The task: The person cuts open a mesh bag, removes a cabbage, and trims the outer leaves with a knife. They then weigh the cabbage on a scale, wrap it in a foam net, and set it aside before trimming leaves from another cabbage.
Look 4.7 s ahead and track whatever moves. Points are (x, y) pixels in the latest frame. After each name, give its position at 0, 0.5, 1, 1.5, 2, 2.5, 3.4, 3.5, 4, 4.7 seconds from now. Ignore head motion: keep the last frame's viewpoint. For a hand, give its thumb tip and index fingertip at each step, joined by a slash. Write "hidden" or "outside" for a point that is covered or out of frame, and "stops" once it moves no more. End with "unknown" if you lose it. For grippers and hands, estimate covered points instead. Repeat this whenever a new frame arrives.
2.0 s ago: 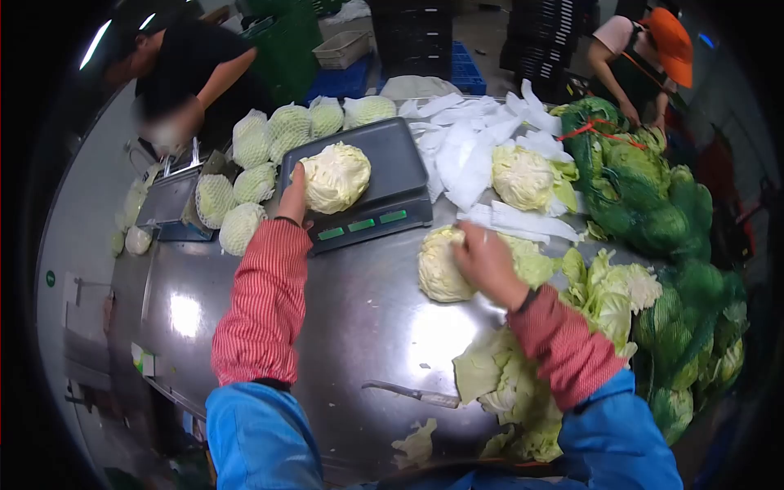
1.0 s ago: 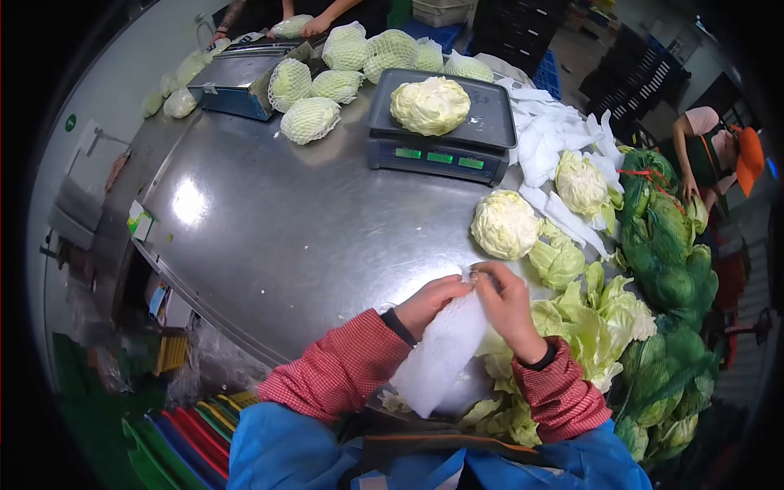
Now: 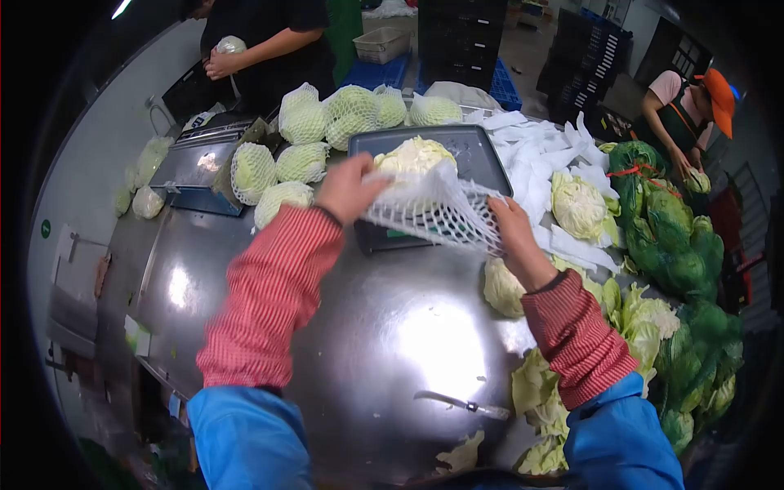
pale trimmed cabbage: (415, 165) (432, 202) (433, 400) (449, 415) (448, 393) (430, 368) (331, 285) (343, 288) stops
white foam net sleeve: (435, 211) (433, 217) (433, 397) (451, 410) (448, 390) (429, 369) (331, 285) (343, 288) stops
curved knife: (463, 404) (463, 404) (463, 404) (463, 404) (463, 404) (463, 404) (490, 432) (493, 435) (512, 440) hidden
bunch of loose cabbage leaves: (600, 349) (600, 349) (600, 349) (600, 349) (600, 349) (600, 349) (600, 349) (600, 349) (596, 394) (595, 409)
left hand: (383, 183)/(371, 179) (385, 169)/(386, 175) (377, 383)/(396, 380) (406, 403)/(422, 395) (397, 399)/(418, 389) (406, 413)/(419, 408) (322, 304)/(332, 312) (342, 325)/(344, 324) (599, 326)/(598, 283) (608, 392)/(590, 364)
right hand: (489, 203)/(477, 209) (500, 195)/(482, 200) (487, 378)/(475, 377) (495, 389)/(480, 396) (487, 389)/(462, 393) (476, 380)/(475, 391) (485, 429)/(493, 416) (503, 447)/(510, 437) (627, 424)/(644, 418) (624, 418)/(631, 392)

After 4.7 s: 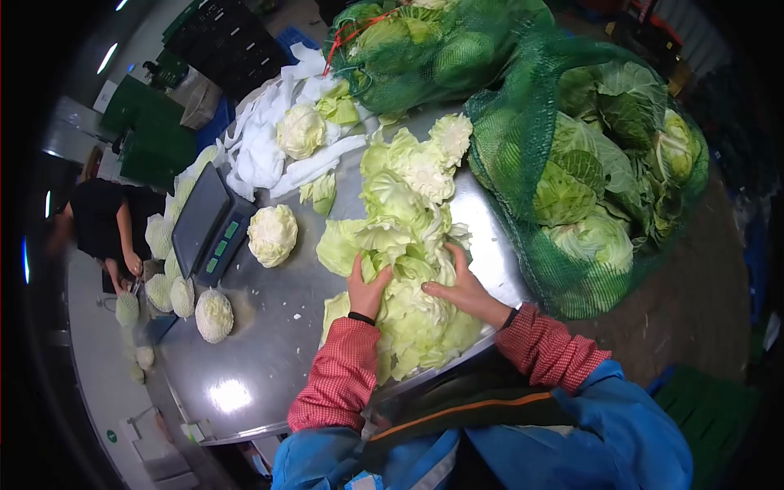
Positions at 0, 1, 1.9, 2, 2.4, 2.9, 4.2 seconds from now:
bunch of loose cabbage leaves: (410, 288) (724, 70) (677, 123) (677, 123) hidden hidden hidden

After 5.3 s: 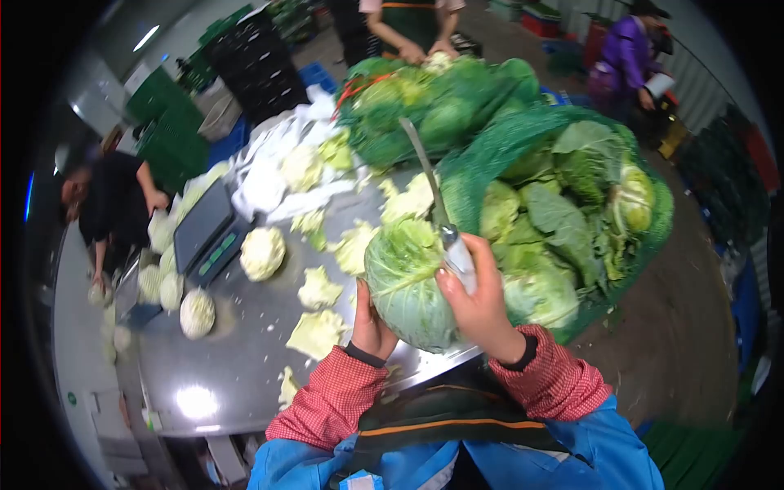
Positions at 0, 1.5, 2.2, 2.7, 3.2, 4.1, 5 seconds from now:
curved knife: (436, 196) (363, 277) (352, 265) (345, 256) (361, 255) (371, 230) (361, 254)
green leafy cabbage: (413, 282) (339, 294) (335, 272) (331, 270) (330, 261) (367, 301) (367, 305)
cut cabbage stem end: hidden hidden hidden hidden (368, 238) (363, 242) (346, 254)
left hand: (357, 279)/(396, 264) (331, 288)/(301, 281) (313, 238)/(284, 239) (325, 262)/(302, 239) (306, 238)/(301, 234) (339, 303)/(322, 280) (355, 301)/(330, 288)
right hand: (436, 276)/(450, 246) (389, 299)/(388, 294) (375, 277)/(375, 272) (367, 279)/(368, 274) (383, 269)/(379, 261) (372, 255)/(383, 233) (380, 284)/(391, 268)

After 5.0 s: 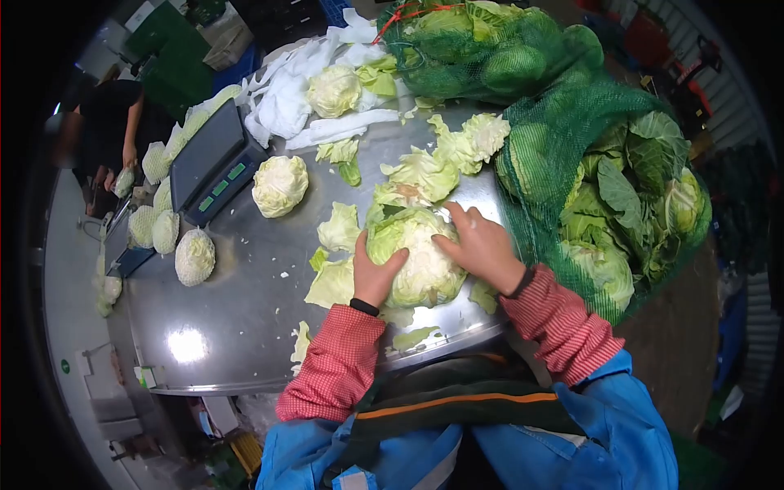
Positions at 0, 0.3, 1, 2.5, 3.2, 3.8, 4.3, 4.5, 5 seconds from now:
curved knife: (417, 197) (413, 205) (450, 251) (426, 167) (444, 215) (462, 264) (433, 266) (420, 267) hidden
green leafy cabbage: (416, 257) (416, 259) (414, 264) (407, 280) (421, 287) (429, 304) (393, 273) stops
left hand: (403, 252)/(368, 233) (397, 254)/(362, 232) (403, 263)/(371, 228) (409, 305)/(364, 275) (402, 270)/(385, 255) (428, 309)/(397, 267) (378, 262)/(349, 238) (379, 260)/(353, 237) (387, 265)/(352, 240)
right hand: (444, 237)/(457, 218) (439, 218)/(447, 207) (484, 262)/(487, 260) (436, 195)/(443, 186) (444, 229)/(454, 221) (458, 297)/(472, 281) (445, 268)/(449, 263) (452, 287)/(456, 283) (420, 257)/(433, 233)

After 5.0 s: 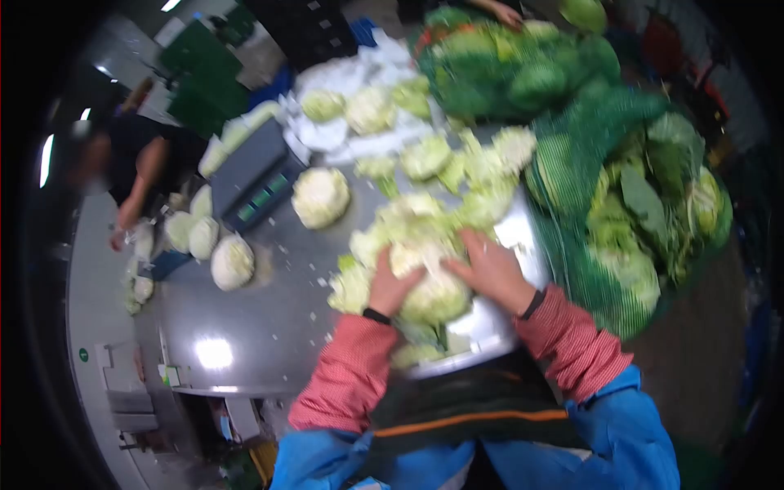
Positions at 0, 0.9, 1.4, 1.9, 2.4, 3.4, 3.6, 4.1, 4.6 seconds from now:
curved knife: hidden hidden hidden (498, 269) (494, 268) (486, 265) (520, 209) (436, 219) (466, 196)
green leafy cabbage: (431, 277) (432, 287) (435, 299) (455, 286) (458, 293) (458, 268) (460, 269) (462, 270) (459, 281)
left hand: (423, 271)/(390, 248) (432, 291)/(394, 256) (432, 297)/(412, 257) (448, 281)/(414, 257) (454, 299)/(425, 268) (454, 266)/(407, 252) (460, 275)/(413, 249) (463, 280)/(409, 244) (447, 292)/(417, 250)
right hand: (454, 261)/(467, 239) (461, 220)/(465, 209) (505, 203)/(518, 196) (500, 283)/(507, 285) (474, 260)/(486, 246) (513, 280)/(521, 280) (519, 244)/(523, 242) (473, 226)/(473, 219) (465, 227)/(482, 206)

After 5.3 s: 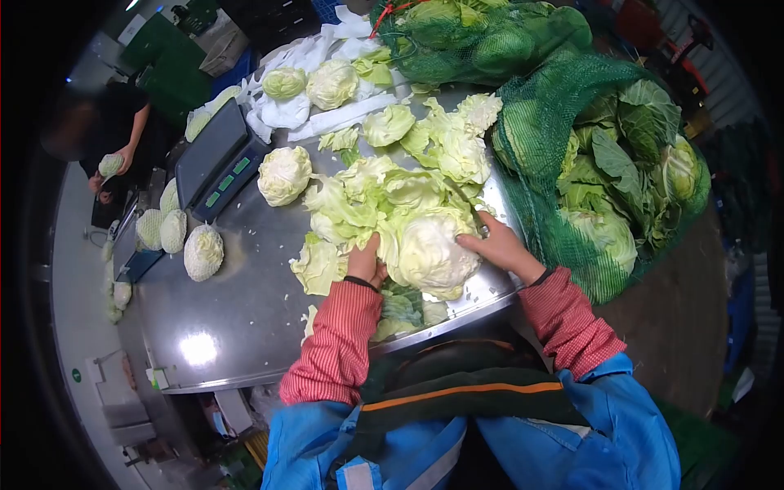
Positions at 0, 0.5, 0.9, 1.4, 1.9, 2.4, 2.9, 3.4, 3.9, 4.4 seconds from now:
curved knife: (467, 206) (460, 209) (481, 205) (488, 183) (419, 200) (416, 172) (430, 176) (456, 161) (394, 171) (370, 188)
green leafy cabbage: (434, 251) (428, 255) (439, 258) (435, 271) (411, 253) (383, 238) (379, 222) (347, 242) (264, 194) (208, 152)
left hand: (374, 232)/(376, 232) (422, 247)/(389, 228) (438, 263)/(407, 231) (433, 287)/(406, 239) (396, 262)/(369, 215) (327, 239)/(352, 213) (347, 249)/(326, 220) (309, 271)/(335, 238) (225, 217)/(249, 195) (185, 159)/(207, 173)
right hand: (459, 239)/(477, 218) (456, 244)/(464, 220) (473, 232)/(480, 216) (478, 216)/(480, 199) (434, 239)/(436, 189) (435, 201)/(426, 187) (427, 195)/(419, 193) (445, 182)/(437, 189) (384, 198)/(388, 205) (365, 220)/(371, 223)

